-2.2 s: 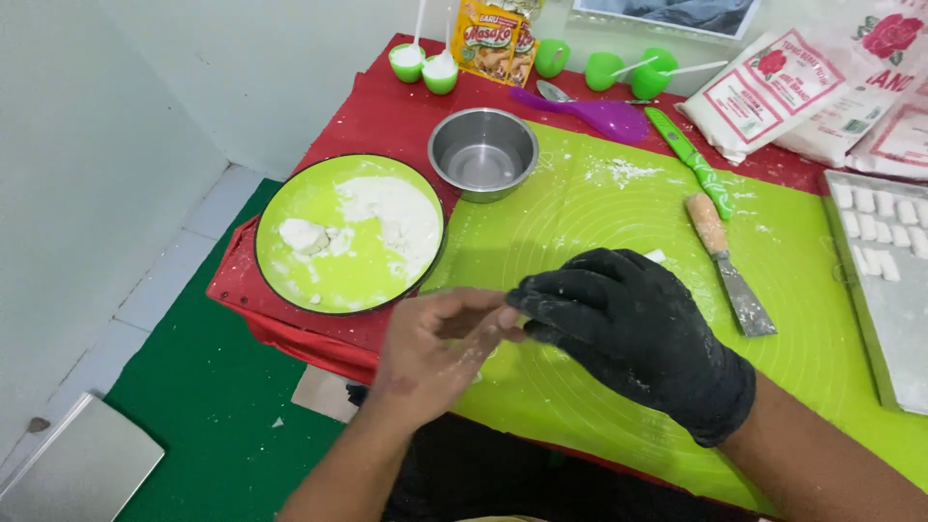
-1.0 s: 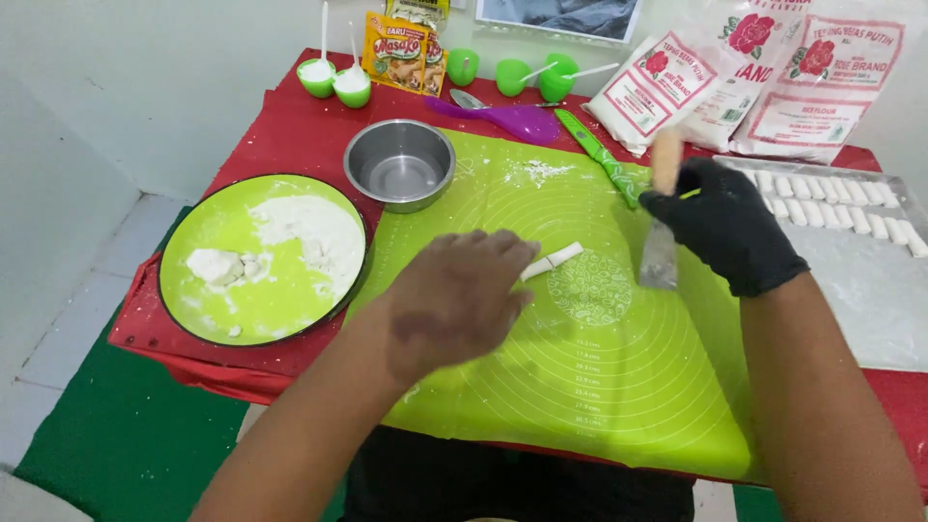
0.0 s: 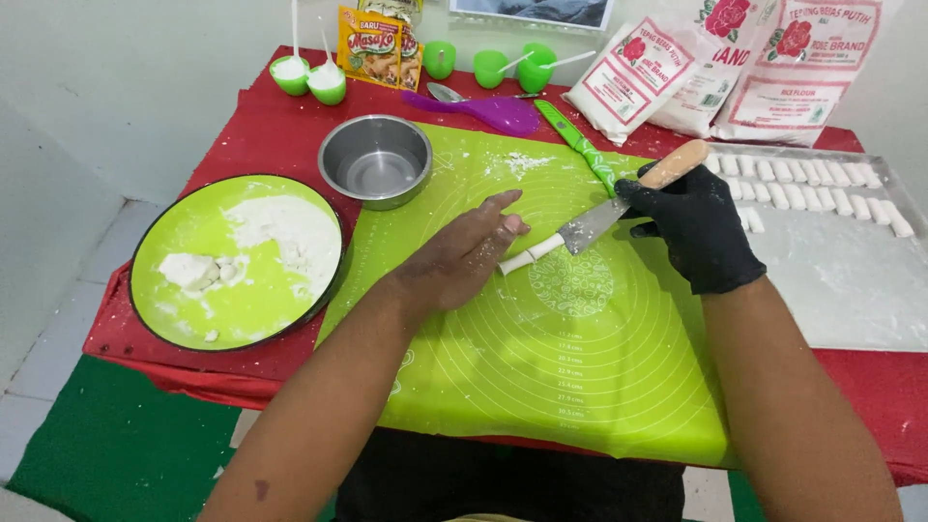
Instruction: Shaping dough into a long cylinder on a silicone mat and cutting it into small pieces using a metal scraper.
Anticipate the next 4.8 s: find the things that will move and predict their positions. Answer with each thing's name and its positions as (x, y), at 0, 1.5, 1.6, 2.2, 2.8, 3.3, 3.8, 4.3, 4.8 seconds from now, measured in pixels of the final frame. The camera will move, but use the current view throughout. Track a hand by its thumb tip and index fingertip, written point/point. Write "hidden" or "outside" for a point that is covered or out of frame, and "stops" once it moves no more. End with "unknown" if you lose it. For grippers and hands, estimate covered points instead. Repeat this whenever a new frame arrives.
metal scraper with wooden handle: (629, 199) (634, 196) (628, 199) (622, 199) (611, 208) (614, 207) (611, 208) (605, 210) (614, 199)
short white dough piece: (547, 246) (547, 246) (547, 246) (547, 246) (545, 242) (546, 243) (547, 239) (543, 241) (550, 226)
right hand: (611, 185)/(637, 178) (621, 182)/(644, 176) (615, 188)/(635, 183) (603, 189)/(624, 181) (599, 198)/(610, 192) (597, 200)/(612, 195) (599, 195)/(611, 189) (587, 202)/(599, 195) (608, 188)/(617, 186)

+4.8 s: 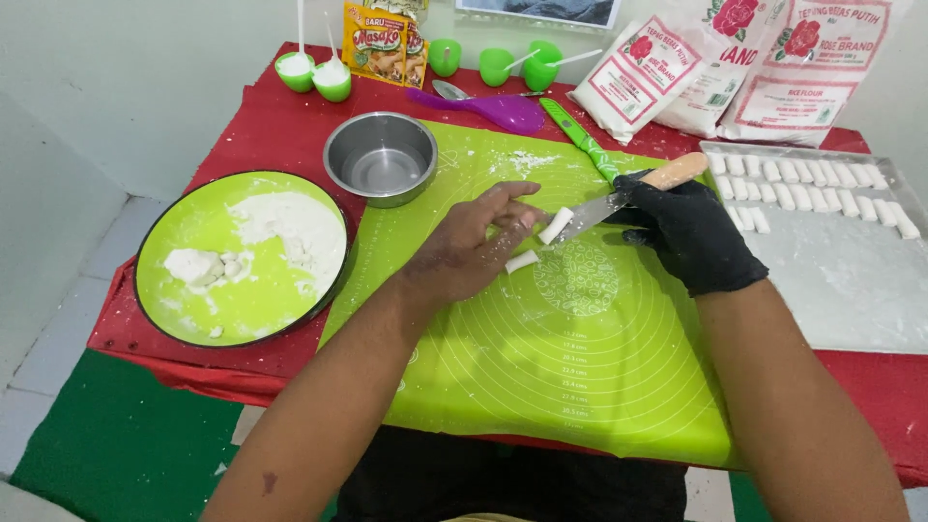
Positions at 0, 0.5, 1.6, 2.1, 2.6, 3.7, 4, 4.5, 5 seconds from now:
metal scraper with wooden handle: (621, 199) (608, 190) (706, 247) (839, 271) (824, 268) (850, 232) (826, 233) (848, 236) (857, 305)
short white dough piece: (555, 225) (536, 198) (663, 211) (813, 230) (803, 231) (787, 246) stops
left hand: (531, 213)/(542, 189) (547, 231)/(511, 151) (556, 226)/(534, 155) (549, 226)/(545, 170) (548, 227)/(548, 177) (549, 227)/(556, 196) (549, 227)/(556, 196) (550, 230)/(556, 202) (549, 234)/(556, 205)
right hand: (615, 188)/(623, 186) (617, 177)/(615, 175) (704, 273)/(699, 226) (830, 294)/(833, 245) (823, 296)/(811, 243) (822, 273)/(844, 243) (805, 272)/(825, 245) (853, 266)/(859, 228) (876, 337)/(862, 303)

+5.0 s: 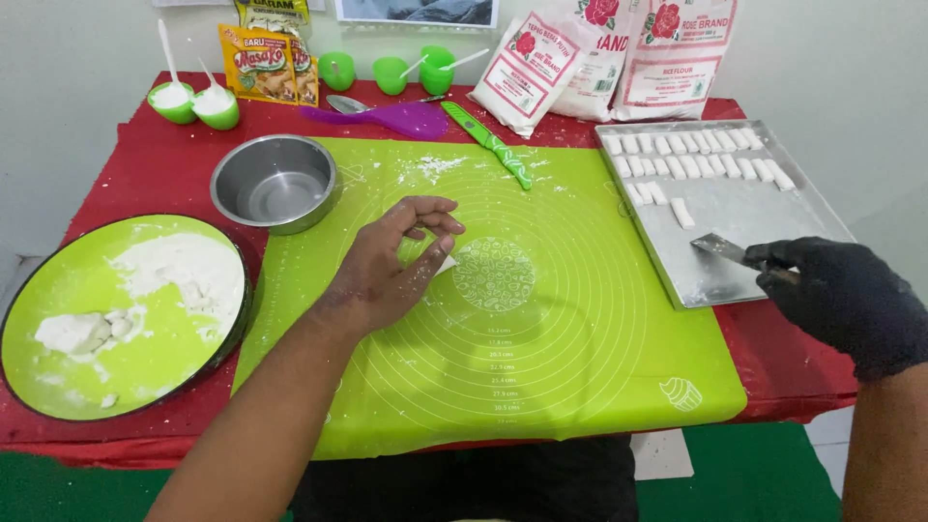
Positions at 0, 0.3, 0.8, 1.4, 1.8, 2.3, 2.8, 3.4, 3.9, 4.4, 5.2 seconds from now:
metal scraper with wooden handle: (747, 258) (731, 255) (724, 249) (721, 242) (718, 230) (719, 222) (716, 202) (712, 199) (707, 200) (743, 181) (483, 191)
short white dough piece: (682, 213) (682, 213) (681, 210) (681, 205) (679, 197) (676, 194) (670, 192) (667, 191) (666, 193) stops
left hand: (449, 240)/(453, 209) (448, 240)/(453, 210) (449, 238)/(452, 210) (448, 237)/(453, 209) (448, 237)/(454, 210) (447, 239)/(453, 212) (448, 238)/(451, 211) (447, 237)/(450, 211) (446, 238)/(452, 208) (437, 230)/(441, 204) (382, 196)/(379, 160)
right hand: (766, 284)/(751, 256) (750, 279)/(742, 264) (734, 268)/(731, 259) (730, 261)/(723, 247) (727, 246)/(722, 233) (728, 237)/(721, 225) (739, 208)/(722, 205) (746, 196)/(687, 198) (747, 200)/(703, 206) (746, 198)/(753, 186) (494, 199)/(504, 176)

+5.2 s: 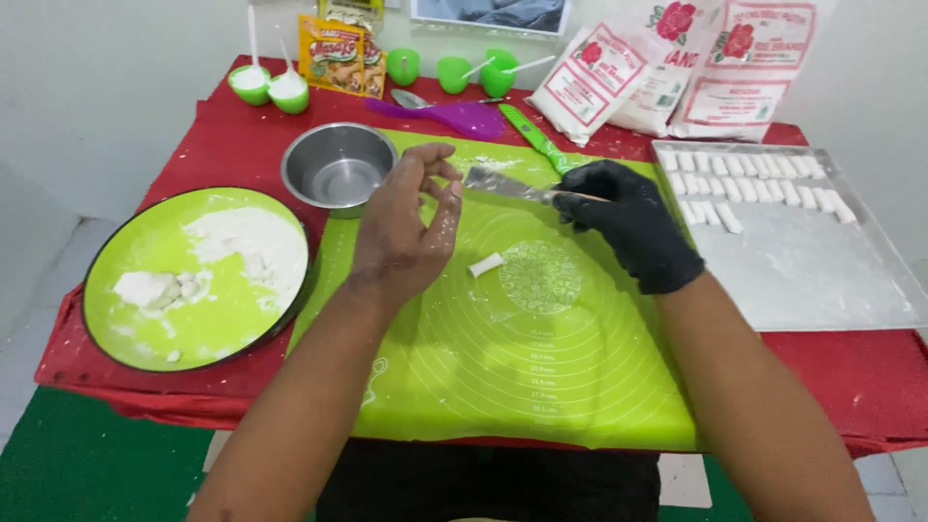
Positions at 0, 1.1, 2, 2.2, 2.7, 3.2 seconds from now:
metal scraper with wooden handle: (542, 194) (573, 208) (574, 206) (558, 214) (562, 207) (538, 227)
left hand: (452, 188)/(453, 154) (463, 225)/(478, 220) (463, 226)/(478, 221) (464, 227)/(477, 223) (480, 227)/(486, 251) (485, 204)/(486, 255)
right hand: (553, 202)/(565, 181) (594, 175)/(598, 168) (593, 170)/(598, 168) (572, 179)/(574, 175) (580, 176)/(583, 169) (559, 195)/(552, 197)

